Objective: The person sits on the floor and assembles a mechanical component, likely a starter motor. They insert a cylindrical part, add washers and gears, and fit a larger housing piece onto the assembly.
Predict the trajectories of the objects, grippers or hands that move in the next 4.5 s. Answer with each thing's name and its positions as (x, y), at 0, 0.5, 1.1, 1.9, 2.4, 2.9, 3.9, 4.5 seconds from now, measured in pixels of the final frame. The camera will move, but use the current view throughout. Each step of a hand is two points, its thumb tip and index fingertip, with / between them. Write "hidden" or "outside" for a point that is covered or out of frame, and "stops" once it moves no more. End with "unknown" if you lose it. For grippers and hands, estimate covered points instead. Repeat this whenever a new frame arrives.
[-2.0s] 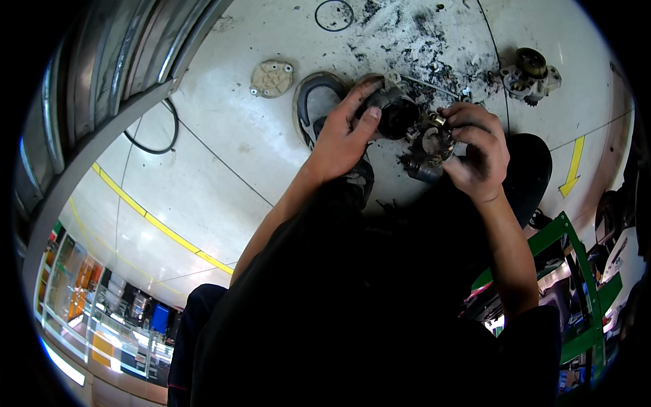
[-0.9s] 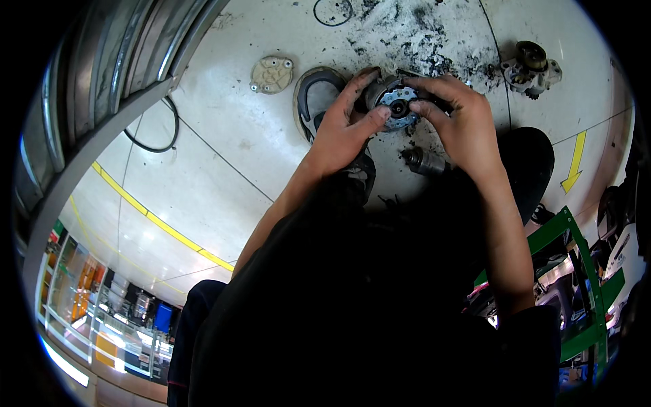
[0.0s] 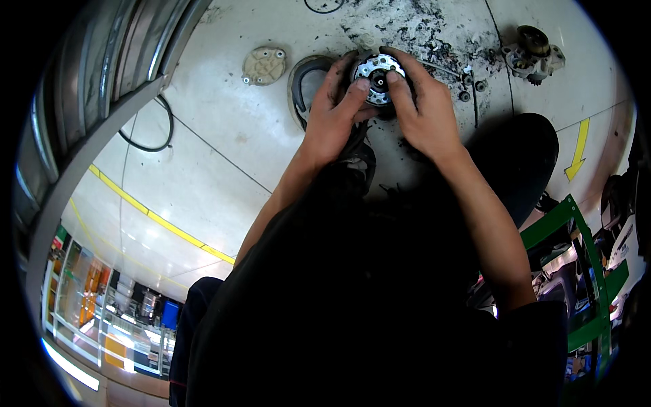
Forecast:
cylindrical metal motor body: (370, 83) (375, 83) (371, 87) (347, 76) (354, 70) (355, 68) (335, 70) (349, 85)
round perforated brush holder plate: (379, 80) (384, 80) (383, 87) (365, 78) (375, 76) (373, 65) (363, 78) (366, 82)
left hand: (364, 80)/(356, 58) (378, 85)/(361, 58) (370, 70)/(356, 57) (362, 64)/(355, 52) (365, 61)/(360, 47) (371, 54)/(369, 64) (341, 47)/(328, 27) (368, 122)/(351, 49)
right hand: (388, 77)/(388, 54) (394, 71)/(390, 56) (392, 76)/(379, 58) (373, 62)/(367, 49) (412, 31)/(388, 38) (383, 37)/(376, 52) (382, 22)/(374, 38) (373, 107)/(369, 54)

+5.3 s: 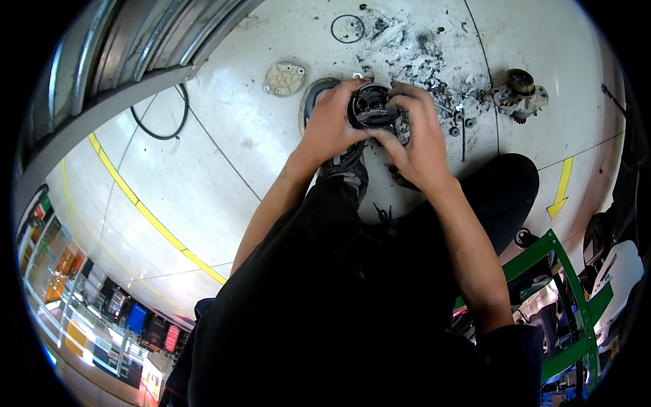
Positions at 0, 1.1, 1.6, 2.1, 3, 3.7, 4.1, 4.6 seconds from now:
cylindrical metal motor body: (368, 106) (371, 72) stops
round perforated brush holder plate: (401, 126) (488, 7) stops
cast aluminium gear housing: (520, 96) (520, 96) (518, 87) (478, 109) (400, 134) (397, 147) (396, 147) (399, 143)
small steel planet gear: (455, 131) (455, 131) (455, 131) (457, 130) (460, 127) (413, 141) stops
left hand: (372, 131)/(363, 82) (385, 63)/(358, 41) (370, 60)/(360, 48) (424, 118)/(416, 81) (394, 150)/(401, 100) (395, 160)/(410, 112) (392, 163)/(410, 115) (390, 158)/(403, 107)
right hand: (381, 129)/(392, 103) (484, 92)/(478, 91) (500, 92)/(528, 81) (496, 119)/(477, 99) (457, 134)/(470, 125) (416, 148)/(417, 130) (412, 152)/(409, 140) (454, 130)/(460, 116)

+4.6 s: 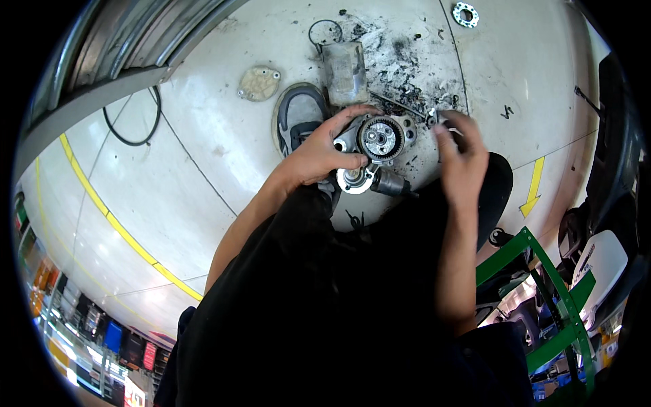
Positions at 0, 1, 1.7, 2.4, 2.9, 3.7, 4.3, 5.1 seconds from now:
cast aluminium gear housing: (373, 147) (370, 146) (372, 147) (374, 146) (372, 146) (373, 148) (362, 139) (346, 140)
small steel planet gear: (384, 148) (381, 144) (384, 146) (386, 147) (384, 147) (385, 151) (370, 136) (341, 133)
small steel planet gear: (433, 122) (404, 139) (374, 137) (372, 135) (371, 134) (375, 139) (356, 122) (330, 123)
small steel planet gear: (445, 126) (445, 126) (445, 126) (445, 126) (446, 124) (392, 136) (374, 117) (345, 116)
left hand: (365, 161)/(377, 111) (366, 161)/(372, 108) (367, 163)/(374, 111) (366, 162)/(373, 112) (366, 161)/(372, 110) (367, 164)/(378, 117) (355, 150)/(359, 100) (313, 112)/(347, 102)
right hand: (428, 133)/(434, 118) (406, 147)/(416, 124) (389, 151)/(408, 108) (454, 104)/(464, 99) (440, 128)/(448, 120) (395, 138)/(406, 119) (434, 116)/(429, 104) (389, 187)/(394, 165)

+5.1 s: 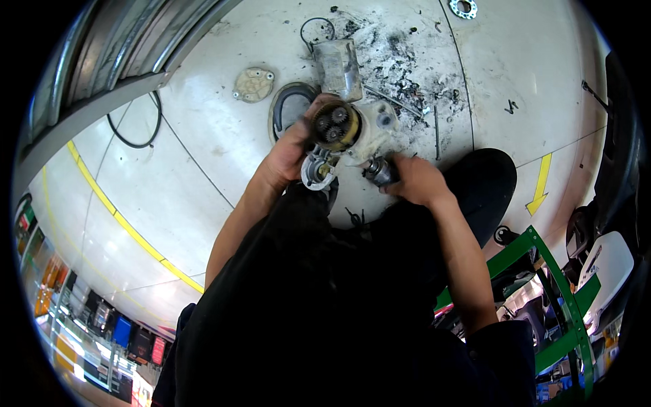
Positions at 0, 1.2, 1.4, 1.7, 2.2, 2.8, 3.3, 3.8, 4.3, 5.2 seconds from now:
cylindrical metal motor body: (337, 69) (337, 69) (337, 69) (340, 67) (357, 60) (358, 98) (364, 107) (307, 54) (315, 23) (332, 52)
cast aluminium gear housing: (341, 139) (401, 141) (435, 149) (469, 145) (435, 125) (441, 130) (429, 132) (433, 130) (433, 127) (429, 144)
small steel planet gear: (334, 133) (412, 126) (449, 135) (450, 132) (450, 126) (451, 121) (438, 121) (443, 119) (443, 117) (439, 129)
small steel planet gear: (323, 123) (392, 127) (434, 136) (434, 131) (436, 124) (437, 116) (423, 119) (427, 117) (428, 113) (420, 127)
small steel planet gear: (339, 116) (400, 110) (441, 119) (442, 116) (444, 112) (446, 107) (432, 108) (436, 106) (438, 103) (428, 113)
left hand: (305, 114)/(343, 101) (343, 107)/(359, 103) (337, 92)/(345, 87) (357, 72)/(312, 41) (366, 89)/(356, 39) (357, 126)/(349, 73) (358, 130)/(359, 79) (295, 49)/(320, 46) (288, 16)/(335, 12) (303, 28)/(328, 24)
right hand: (389, 185)/(395, 162) (427, 127)/(393, 117) (469, 142)/(427, 126) (501, 148)/(460, 119) (461, 126)/(448, 115) (465, 129)/(441, 115) (455, 127)/(435, 116) (457, 126)/(436, 114) (457, 125)/(436, 113) (459, 137)/(423, 119)

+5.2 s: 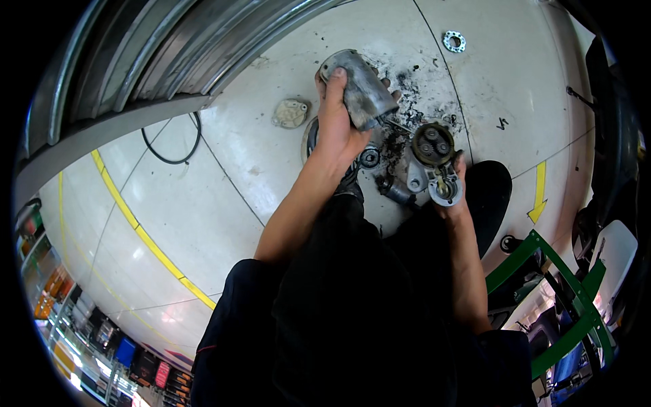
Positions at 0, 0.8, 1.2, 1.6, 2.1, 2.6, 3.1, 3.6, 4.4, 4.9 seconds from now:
cylindrical metal motor body: (359, 90) (355, 90) (366, 100) (370, 101) (359, 107) (360, 121) (368, 107) (387, 112) (391, 120) (400, 122)
cast aluminium gear housing: (434, 161) (408, 165) (407, 176) (407, 174) (403, 182) (408, 202) (409, 190) (411, 195) (412, 198) (415, 199)
small steel planet gear: (441, 148) (413, 145) hidden hidden hidden hidden hidden hidden hidden hidden
small steel planet gear: (426, 148) (394, 148) hidden hidden hidden hidden hidden hidden hidden hidden
small steel planet gear: (431, 134) (402, 131) hidden hidden hidden hidden hidden hidden hidden hidden
left hand: (338, 70)/(353, 66) (321, 69)/(340, 64) (339, 84)/(338, 61) (360, 88)/(335, 67) (323, 87)/(355, 65) (314, 114)/(373, 62) (329, 82)/(378, 68) (366, 92)/(394, 67) (384, 119)/(402, 70) (406, 126)/(372, 68)
right hand: (458, 153)/(428, 141) (435, 159)/(414, 138) (435, 165)/(415, 141) (430, 160)/(420, 143) (407, 201)/(417, 162) (392, 240)/(415, 168) (402, 217)/(420, 160) (412, 218)/(418, 166) (430, 218)/(416, 171) (417, 222)/(424, 164)

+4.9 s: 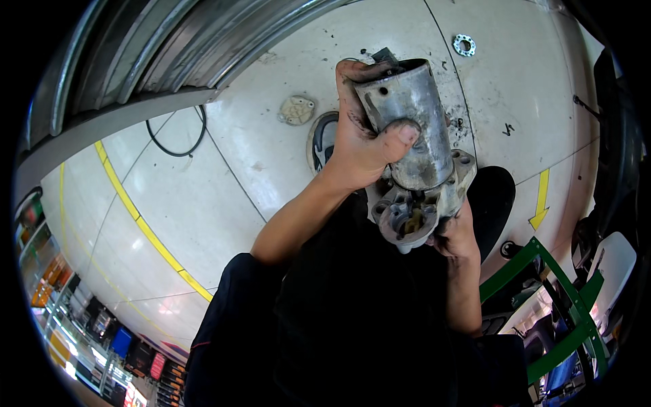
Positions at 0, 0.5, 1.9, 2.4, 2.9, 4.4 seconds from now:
cylindrical metal motor body: (408, 125) (408, 121) (431, 155) (411, 137) (396, 154) (462, 125)
cast aluminium gear housing: (419, 201) (418, 194) (472, 170) (436, 186) (425, 198) (445, 206)
left hand: (414, 129)/(381, 69) (431, 125)/(393, 72) (452, 199)/(427, 86) (384, 100)/(403, 99) (370, 127)/(388, 114) (463, 191)/(465, 48)
right hand: (420, 225)/(429, 167) (432, 190)/(409, 175) (421, 198)/(440, 154) (418, 203)/(434, 174) (418, 216)/(435, 198) (450, 228)/(434, 179)

